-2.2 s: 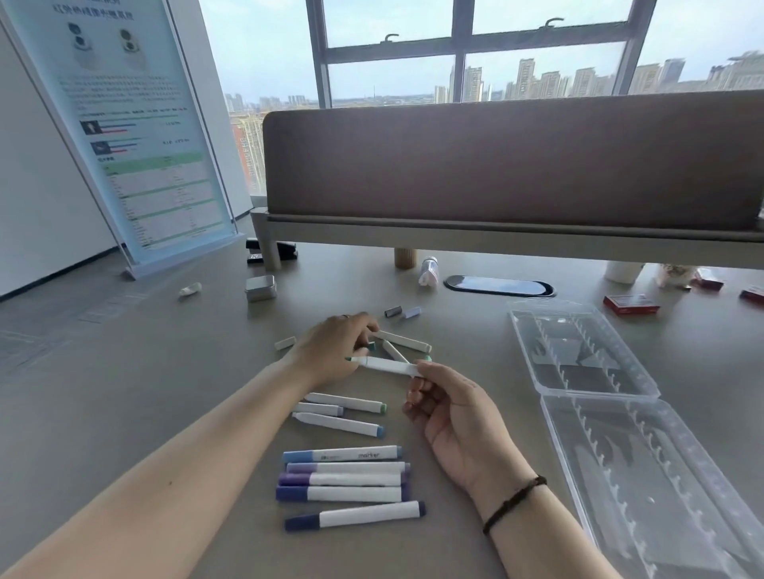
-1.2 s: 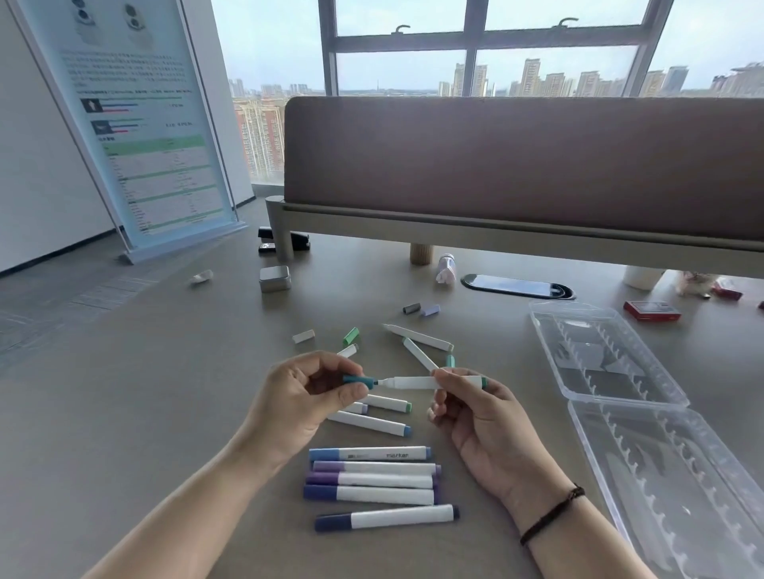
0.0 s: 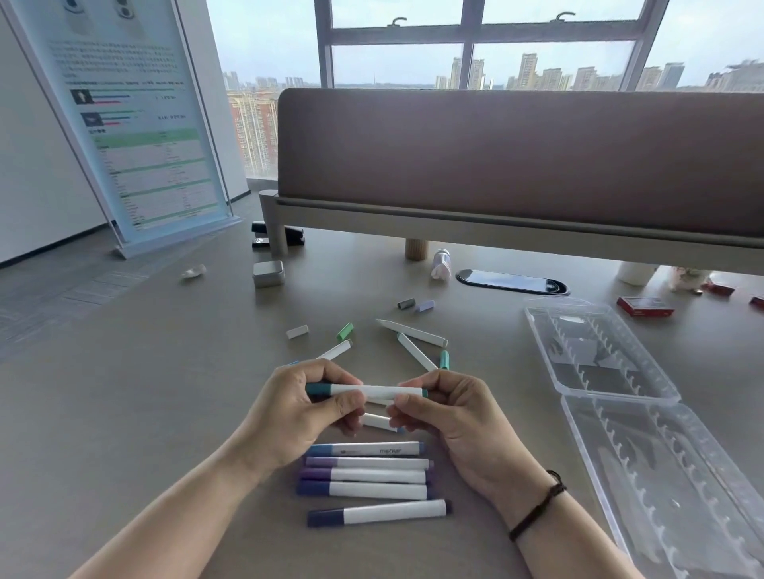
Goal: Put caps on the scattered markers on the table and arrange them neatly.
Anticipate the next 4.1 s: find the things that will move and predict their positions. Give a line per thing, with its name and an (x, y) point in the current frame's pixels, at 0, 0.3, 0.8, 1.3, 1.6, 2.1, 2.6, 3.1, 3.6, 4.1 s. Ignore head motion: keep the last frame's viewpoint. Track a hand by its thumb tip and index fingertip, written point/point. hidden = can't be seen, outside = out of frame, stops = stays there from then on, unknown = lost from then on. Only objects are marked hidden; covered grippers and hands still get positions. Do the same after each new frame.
white marker with dark teal end: (376, 392) (363, 399) (362, 435) stops
dark teal cap: (319, 389) (317, 391) (314, 437) stops
white marker with lavender end: (330, 401) (330, 401) (330, 401) (330, 401) (325, 402) (333, 414) (320, 413) (402, 376) (450, 360) (448, 364)
lavender cap: (425, 306) (425, 306) (425, 306) (425, 306) (425, 306) (425, 306) (425, 306) (425, 306) (425, 306) (442, 289)
left hand: (360, 397)/(359, 393) (337, 358)/(336, 374) (271, 325)/(284, 341) (323, 400)/(323, 395) (330, 403)/(333, 399) (331, 403)/(331, 393) (311, 415)/(310, 409) (384, 393)/(383, 376) (419, 297)/(418, 297) (444, 291)/(450, 282)
right hand: (396, 402)/(396, 397) (378, 414)/(386, 407) (409, 399)/(407, 401) (411, 400)/(406, 403) (416, 390)/(410, 393) (374, 389)/(380, 384) (401, 389)/(400, 393) (392, 378)/(391, 389) (448, 347)/(445, 370) (449, 345)/(447, 373)

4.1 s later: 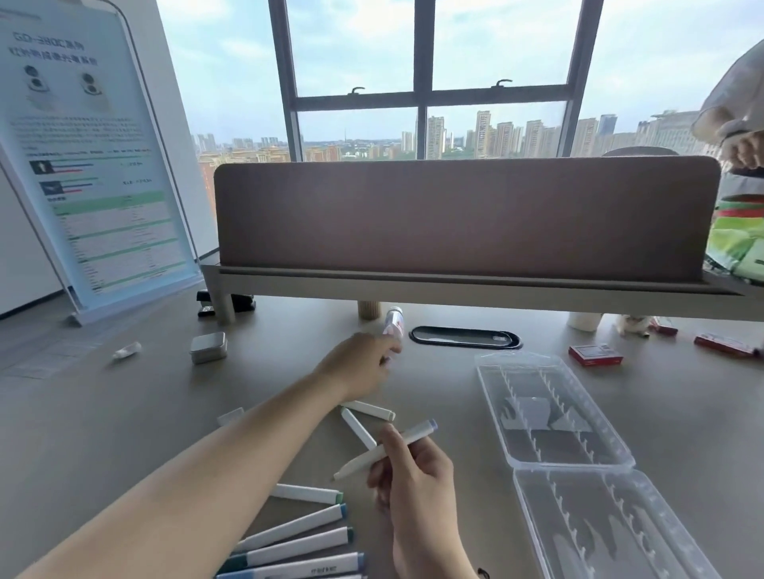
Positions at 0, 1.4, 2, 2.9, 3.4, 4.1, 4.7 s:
white marker with lavender end: (384, 450) (293, 497) (269, 512) (207, 569) stops
lavender cap: (388, 355) (252, 497) (244, 500) (207, 542) stops
white marker with blue end: (292, 528) (292, 528) (292, 528) (292, 528) (292, 533) (300, 462) (320, 464)
blue cap: (180, 484) (180, 484) (180, 484) (180, 484) (180, 484) (205, 473) (230, 462)
left hand: (388, 358)/(396, 347) (294, 502)/(297, 480) (287, 497)/(287, 493) (254, 482)/(254, 489) (186, 415)/(196, 423) (206, 469)/(221, 452) (244, 467)/(245, 444)
right hand: (385, 427)/(382, 462) (303, 487)/(305, 483) (293, 506)/(299, 497) (371, 432)/(356, 456) (322, 520)/(321, 515) (325, 480)/(323, 475) (347, 457)/(346, 456)

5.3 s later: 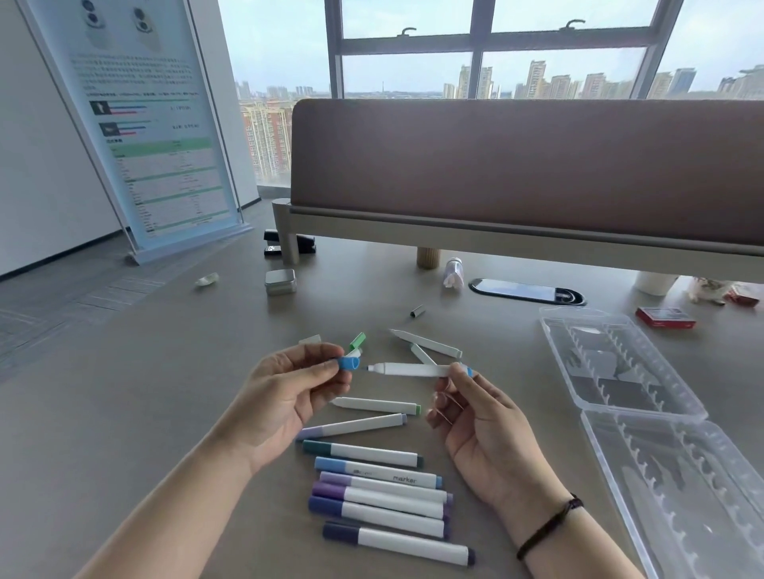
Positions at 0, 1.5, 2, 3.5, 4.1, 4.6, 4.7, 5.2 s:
white marker with blue end: (418, 370) (390, 402) (387, 430) (377, 439) stops
blue cap: (346, 363) (333, 397) (336, 426) (328, 437) stops
white marker with mint end: (424, 356) (424, 356) (424, 356) (421, 369) (452, 358) (491, 356) (498, 361) (509, 366)
mint green cap: (459, 372) (459, 372) (459, 372) (459, 372) (459, 372) (459, 372) (459, 372) (436, 367)
left hand: (336, 370)/(346, 353) (383, 408)/(380, 397) (378, 437)/(376, 429) (292, 330)/(314, 341) (297, 332)/(321, 342) (317, 342)/(333, 358) (330, 350)/(342, 366) (475, 369)/(455, 374)
right hand: (444, 370)/(442, 370) (390, 402)/(393, 403) (500, 350)/(493, 364) (440, 385)/(440, 396) (444, 377)/(445, 369) (462, 359)/(475, 371) (474, 352)/(475, 364) (489, 355)/(495, 378)

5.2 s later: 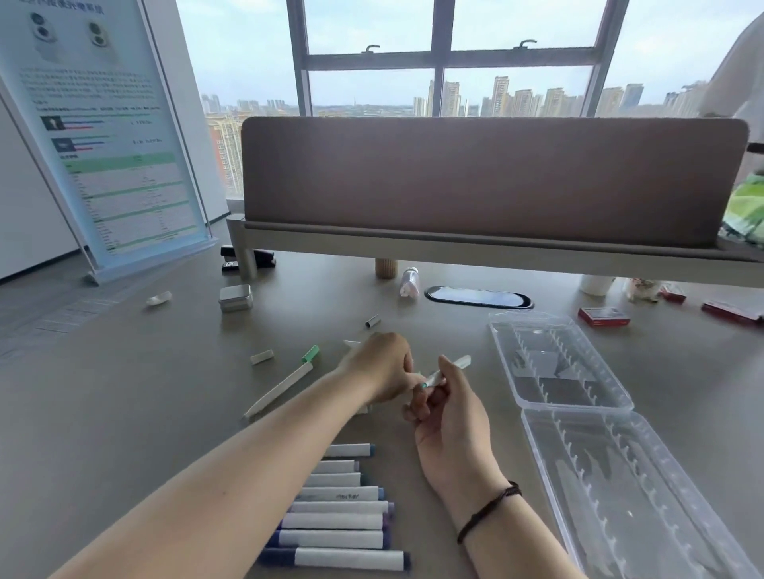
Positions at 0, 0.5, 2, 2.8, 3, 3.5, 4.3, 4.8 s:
white marker with mint end: (446, 371) (436, 367) (347, 383) (319, 418) (311, 440) (315, 429) stops
mint green cap: (380, 377) (359, 372) (292, 387) (269, 420) (264, 444) (267, 434) stops
white marker with green end: (328, 413) (328, 413) (328, 413) (328, 413) (328, 413) (328, 413) (375, 343) (381, 351)
left hand: (423, 375)/(405, 381) (362, 356)/(370, 345) (321, 393)/(330, 378) (295, 353)/(292, 376) (218, 333)/(235, 349) (277, 384)/(281, 380) (320, 351)/(318, 342) (301, 344)/(309, 336)
right hand: (432, 362)/(435, 383) (418, 358)/(417, 380) (385, 378)/(378, 385) (346, 418)/(346, 414) (341, 427)/(341, 429) (385, 405)/(367, 386) (409, 370)/(403, 365) (423, 367)/(413, 365)

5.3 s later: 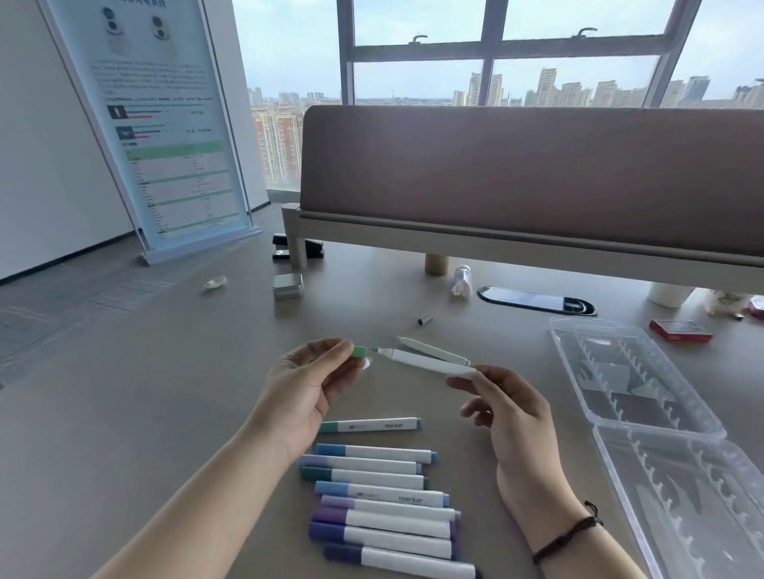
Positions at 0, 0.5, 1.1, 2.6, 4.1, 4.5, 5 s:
white marker with green end: (426, 363) (421, 369) (402, 386) (383, 414) stops
green cap: (357, 352) (370, 361) (346, 384) (338, 404) stops
white marker with gray tip: hidden hidden hidden (334, 382) (474, 324) (443, 337) (414, 369)
dark gray cap: (425, 320) (425, 320) (425, 320) (425, 320) hidden hidden (348, 364)
left hand: (348, 350)/(349, 344) (360, 357)/(361, 353) (390, 392)/(387, 390) (282, 342)/(296, 346) (423, 313)/(425, 321) (364, 333)/(373, 326) (338, 359)/(345, 355)
right hand: (475, 376)/(465, 377) (467, 378)/(458, 375) (442, 389)/(436, 384) (372, 376)/(362, 354) (477, 358)/(471, 364) (468, 366)/(462, 368) (458, 373)/(449, 371)

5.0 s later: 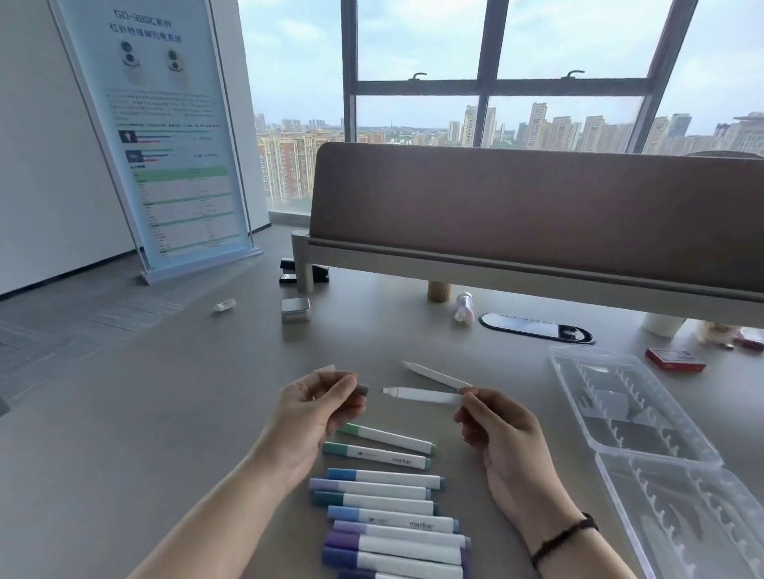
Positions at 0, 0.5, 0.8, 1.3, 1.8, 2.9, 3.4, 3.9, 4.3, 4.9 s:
white marker with gray tip: (424, 395) (420, 397) (401, 409) (398, 416) (405, 406) (392, 429) stops
dark gray cap: (359, 389) (369, 393) (351, 406) (348, 415) (367, 403) (347, 418) (347, 418) (347, 418) hidden hidden
all-white marker: (438, 376) (438, 376) (438, 376) (438, 376) (438, 376) (430, 394) (426, 398) (422, 401) (415, 408) (389, 410)
white cap: (326, 369) (326, 369) (326, 369) (326, 369) (326, 369) (326, 387) (331, 379) (359, 385) (367, 402) (347, 399)
left hand: (351, 385)/(358, 380) (363, 389)/(371, 392) (385, 412)/(384, 407) (388, 423)/(384, 420) (310, 367)/(313, 363) (328, 392)/(328, 393) (326, 376)/(338, 368) (349, 387)/(354, 378) (365, 407)/(375, 403) (363, 402)/(366, 387)
right hand: (465, 399)/(457, 397) (457, 399)/(448, 396) (437, 409)/(429, 403) (431, 418)/(423, 411) (433, 410)/(431, 403) (455, 405)/(450, 402) (450, 405)/(446, 401) (447, 406)/(440, 401) (442, 409)/(437, 406) (435, 408)/(436, 401)

